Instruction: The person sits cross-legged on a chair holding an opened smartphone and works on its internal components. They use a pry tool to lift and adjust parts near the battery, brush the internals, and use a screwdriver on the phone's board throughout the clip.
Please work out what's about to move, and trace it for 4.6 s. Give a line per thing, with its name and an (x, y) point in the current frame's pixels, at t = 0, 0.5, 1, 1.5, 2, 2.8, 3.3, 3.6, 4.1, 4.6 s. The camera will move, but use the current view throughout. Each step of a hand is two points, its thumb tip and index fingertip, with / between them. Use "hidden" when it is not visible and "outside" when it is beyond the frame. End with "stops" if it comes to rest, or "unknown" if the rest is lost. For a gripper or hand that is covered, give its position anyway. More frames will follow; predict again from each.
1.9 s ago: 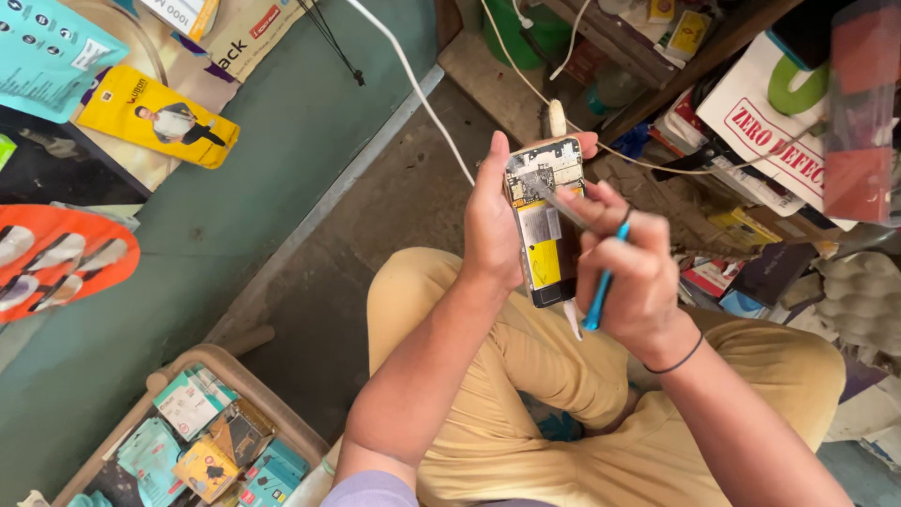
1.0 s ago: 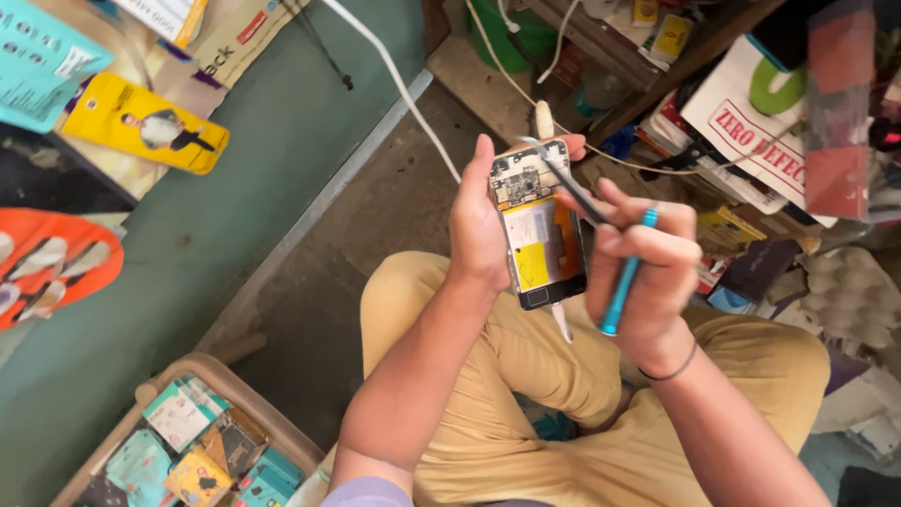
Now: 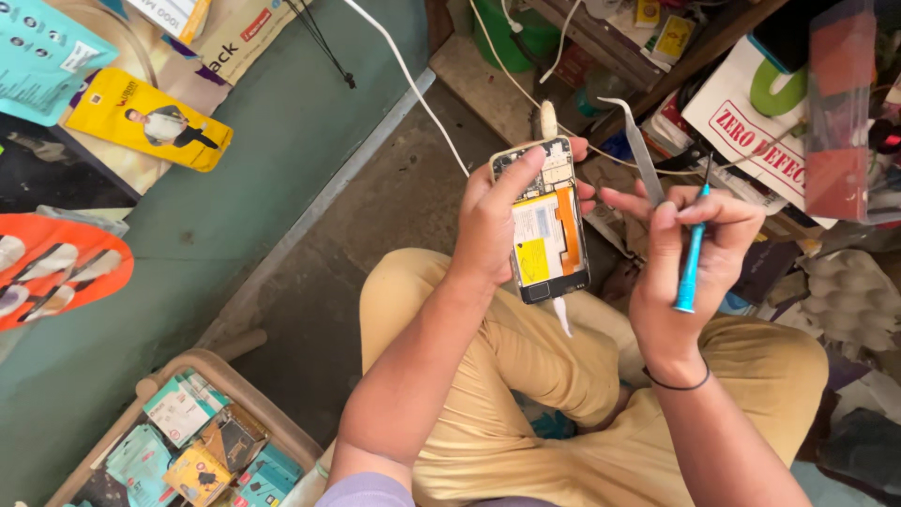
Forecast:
opened smartphone: (541, 221) (544, 225) (552, 228) (553, 239) (549, 243) (547, 248) (550, 256) (547, 263) (553, 242) (543, 222)
curved metal tweezers: (643, 162) (642, 183) (641, 209) (645, 236) (641, 246) (642, 260) (642, 262) (638, 282) (639, 243) (641, 195)
blue precision screwdriver: (695, 242) (696, 261) (709, 284) (712, 322) (709, 332) (722, 337) (740, 338) (715, 356) (717, 317) (722, 287)
cream toothbrush: (548, 121) (553, 126) (564, 129) (578, 135) (578, 137) (583, 141) (593, 150) (591, 153) (581, 138) (552, 121)
left hand: (531, 150)/(574, 145) (544, 162)/(580, 151) (554, 167)/(590, 156) (556, 172)/(599, 165) (551, 175)/(597, 169) (550, 177)/(597, 172) (550, 193)/(597, 198) (543, 200)/(596, 202) (554, 189)/(594, 181) (546, 171)/(576, 154)
right hand: (661, 207)/(690, 217) (663, 232)/(687, 239) (667, 246)/(699, 263) (667, 275)/(700, 300) (663, 285)/(693, 311) (673, 296)/(701, 315) (675, 297)/(729, 308) (651, 312)/(712, 322) (668, 273)/(700, 279) (673, 222)/(685, 225)

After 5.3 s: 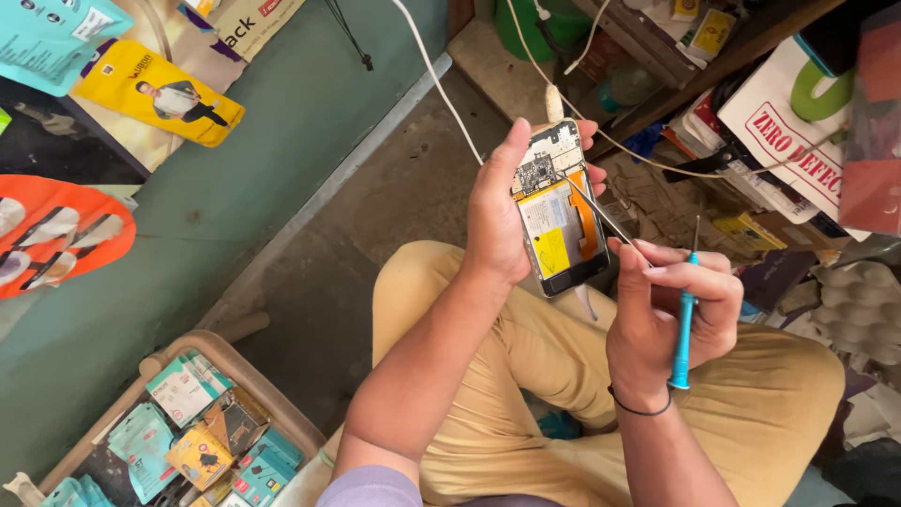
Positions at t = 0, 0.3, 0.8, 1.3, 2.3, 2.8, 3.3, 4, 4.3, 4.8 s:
curved metal tweezers: (608, 223) (590, 234) (580, 232) (578, 231) (577, 229) stops
blue precision screwdriver: (687, 310) (639, 326) (621, 316) (620, 316) (622, 307) stops
left hand: (513, 126)/(579, 125) (499, 124)/(572, 122) (504, 131)/(572, 126) (503, 133)/(569, 127) (505, 133)/(569, 128) (509, 132)/(574, 129) (510, 133)/(573, 128) (483, 132)/(571, 128) stops
right hand: (628, 249)/(661, 274) (599, 257)/(622, 281) (583, 257)/(602, 278) (581, 259)/(599, 277) (582, 253)/(602, 270) (582, 250)/(599, 267) (584, 248)/(601, 265) stops

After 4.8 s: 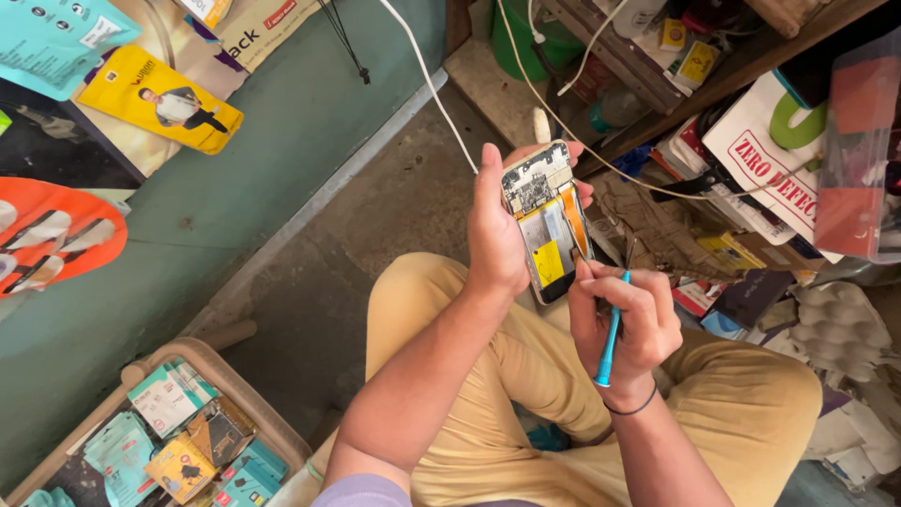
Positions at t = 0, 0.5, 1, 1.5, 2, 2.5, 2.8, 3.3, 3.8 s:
curved metal tweezers: (573, 239) (576, 247) (576, 250) (572, 244) (572, 247) (575, 253) (575, 253) (591, 251) (577, 250)
blue precision screwdriver: (615, 318) (616, 326) (616, 328) (612, 323) (612, 325) (615, 330) (615, 331) (639, 326) (620, 330)
right hand: (579, 265)/(598, 283) (578, 272)/(598, 288) (578, 274)/(598, 290) (575, 270)/(595, 286) (574, 271)/(593, 287) (578, 279)/(597, 295) (579, 278)/(598, 296) (592, 275)/(615, 291) (581, 275)/(602, 292)

